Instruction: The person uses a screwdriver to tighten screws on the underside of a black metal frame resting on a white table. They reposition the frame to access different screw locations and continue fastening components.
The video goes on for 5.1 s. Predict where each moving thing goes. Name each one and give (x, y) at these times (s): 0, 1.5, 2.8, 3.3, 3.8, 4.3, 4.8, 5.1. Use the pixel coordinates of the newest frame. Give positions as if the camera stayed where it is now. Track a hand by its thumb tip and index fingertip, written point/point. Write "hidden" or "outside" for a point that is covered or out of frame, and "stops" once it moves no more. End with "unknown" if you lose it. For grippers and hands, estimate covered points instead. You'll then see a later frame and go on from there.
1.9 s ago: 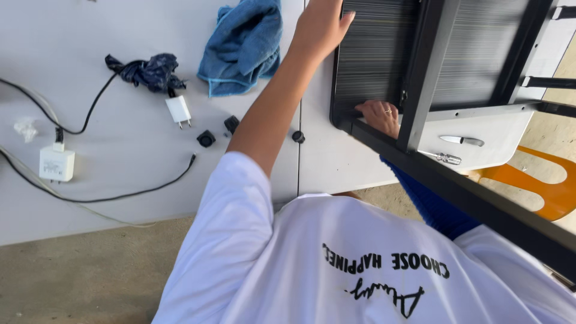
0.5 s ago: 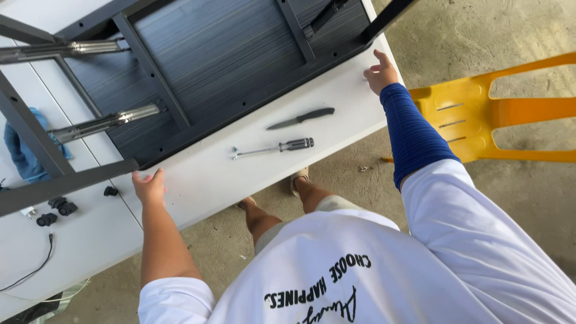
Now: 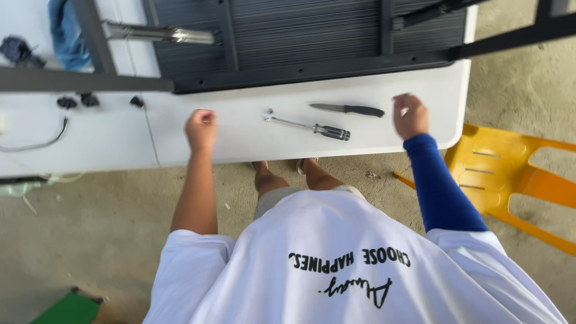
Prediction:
screwdriver with black and clear handle: (315, 128) (290, 133) (239, 108) (225, 92) (215, 89) (185, 95) (177, 93) (182, 94)
small silver screw: hidden (253, 105) (251, 91) (250, 87) (246, 86) (234, 94) (190, 100) (197, 98)
left hand: (213, 113)/(211, 114) (249, 104)/(252, 105) (251, 94)/(252, 92) (254, 96)/(255, 86) (251, 95)/(252, 86) (244, 103)/(242, 96) (267, 119)/(251, 99) (270, 121)/(258, 98)
right hand: (401, 99)/(399, 97) (307, 143)/(311, 135) (260, 112)/(264, 103) (249, 90)/(248, 80) (240, 88)/(238, 78) (214, 94)/(215, 89) (208, 92)/(207, 88) (210, 94)/(207, 87)

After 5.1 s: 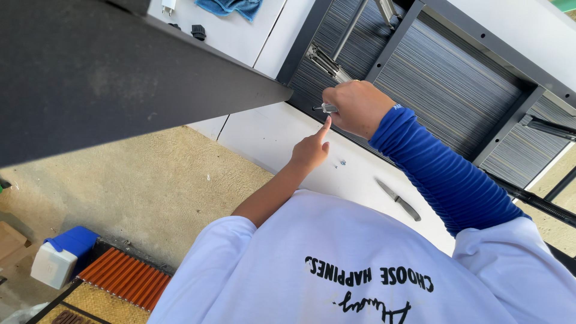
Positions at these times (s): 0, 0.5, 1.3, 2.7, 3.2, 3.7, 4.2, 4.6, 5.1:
screwdriver with black and clear handle: (325, 108) (323, 108) (322, 109) (310, 125) (318, 122) (321, 129) (307, 127) (325, 128) (318, 128)
left hand: (327, 146)/(328, 118) (329, 145)/(330, 123) (330, 145)/(330, 126) (315, 121)/(310, 120) (315, 121)/(313, 117) (317, 123)/(314, 119) (322, 123)/(320, 118) (321, 123)/(318, 120) (326, 122)/(324, 119)
right hand: (334, 114)/(332, 104) (333, 113)/(331, 104) (335, 113)/(329, 106) (331, 131)/(319, 125) (333, 132)/(323, 125) (326, 134)/(326, 134) (320, 136)/(319, 129) (330, 131)/(336, 134) (335, 140)/(327, 129)

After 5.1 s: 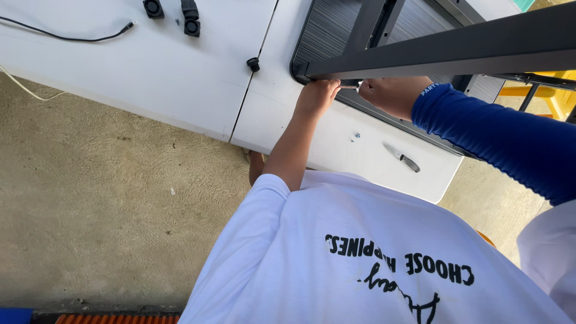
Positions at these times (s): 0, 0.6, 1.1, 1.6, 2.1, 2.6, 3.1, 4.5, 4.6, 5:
right hand: (378, 97)/(367, 87) (373, 92)/(369, 85) (369, 95)/(372, 91) (368, 89)/(372, 89) (366, 86)/(369, 87) (365, 86)/(370, 81) (368, 89)/(372, 87) (365, 91)/(371, 90) (357, 83)/(367, 91) (359, 84)/(370, 89)

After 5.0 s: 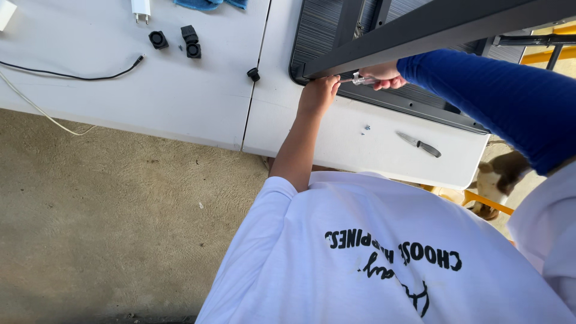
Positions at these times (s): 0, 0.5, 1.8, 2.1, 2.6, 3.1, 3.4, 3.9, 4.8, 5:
screwdriver with black and clear handle: (356, 79) (358, 80) (355, 80) (356, 88) (352, 86) (359, 84) (364, 89) (357, 88) (459, 150) (466, 169)
left hand: (339, 85)/(337, 80) (340, 86)/(338, 81) (339, 87)/(338, 81) (340, 87)/(338, 84) (342, 91)/(341, 80) (329, 106)/(336, 85) (328, 113)/(340, 89) (326, 111)/(339, 90) (330, 78)/(333, 73) (335, 72)/(339, 67)
right hand: (363, 76)/(374, 81) (364, 81)/(370, 86) (360, 85)/(366, 90) (366, 87)/(377, 83) (374, 86)/(375, 80) (369, 88)/(369, 84) (380, 87)/(384, 83) (378, 91)/(381, 82) (466, 157)/(464, 150) (472, 178)/(468, 171)

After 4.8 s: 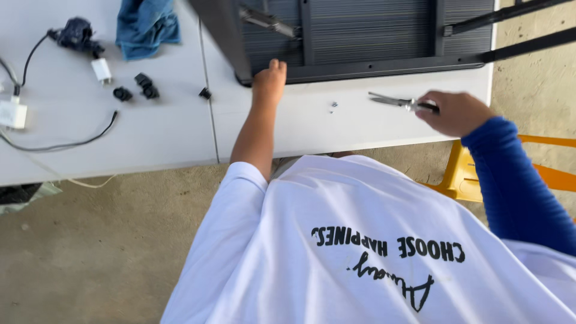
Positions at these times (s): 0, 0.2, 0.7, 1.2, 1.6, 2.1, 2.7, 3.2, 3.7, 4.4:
screwdriver with black and clear handle: (409, 104) (445, 123) (485, 119) (497, 110) (540, 96) (550, 79) (564, 48) (569, 33) (567, 28) (560, 27)
small silver screw: (331, 112) (331, 112) (330, 99) (420, 83) (457, 70) (470, 60) (476, 55) (480, 54) stops
left hand: (277, 73)/(279, 68) (278, 66)/(280, 60) (333, 104)/(328, 99) (417, 82)/(418, 82) (459, 65)/(458, 67) (473, 56)/(471, 61) (478, 60)/(480, 56) stops
right hand: (415, 111)/(421, 102) (451, 131)/(453, 123) (495, 132)/(496, 120) (512, 125)/(509, 107) (551, 113)/(551, 92) (562, 96)/(560, 81) outside/(573, 52) outside/(574, 36) outside/(570, 31) (571, 36)/(568, 37)

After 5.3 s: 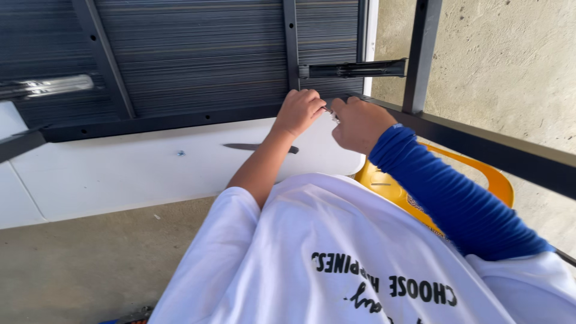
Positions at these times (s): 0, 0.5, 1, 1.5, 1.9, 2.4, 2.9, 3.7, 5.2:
screwdriver with black and clear handle: (332, 113) (326, 109) (327, 107) (328, 105) (331, 104) (331, 104) (323, 101) (316, 104) (327, 106)
left hand: (325, 111)/(323, 106) (323, 108)/(319, 106) (321, 107)/(317, 105) (320, 105)/(318, 102) stops
right hand: (342, 128)/(340, 112) (345, 122)/(335, 108) (347, 121)/(334, 105) (334, 111)/(341, 103) (339, 108)/(346, 102) (336, 110)/(348, 107) (338, 116)/(340, 99) (327, 112)/(335, 94) (330, 107)/(347, 110)

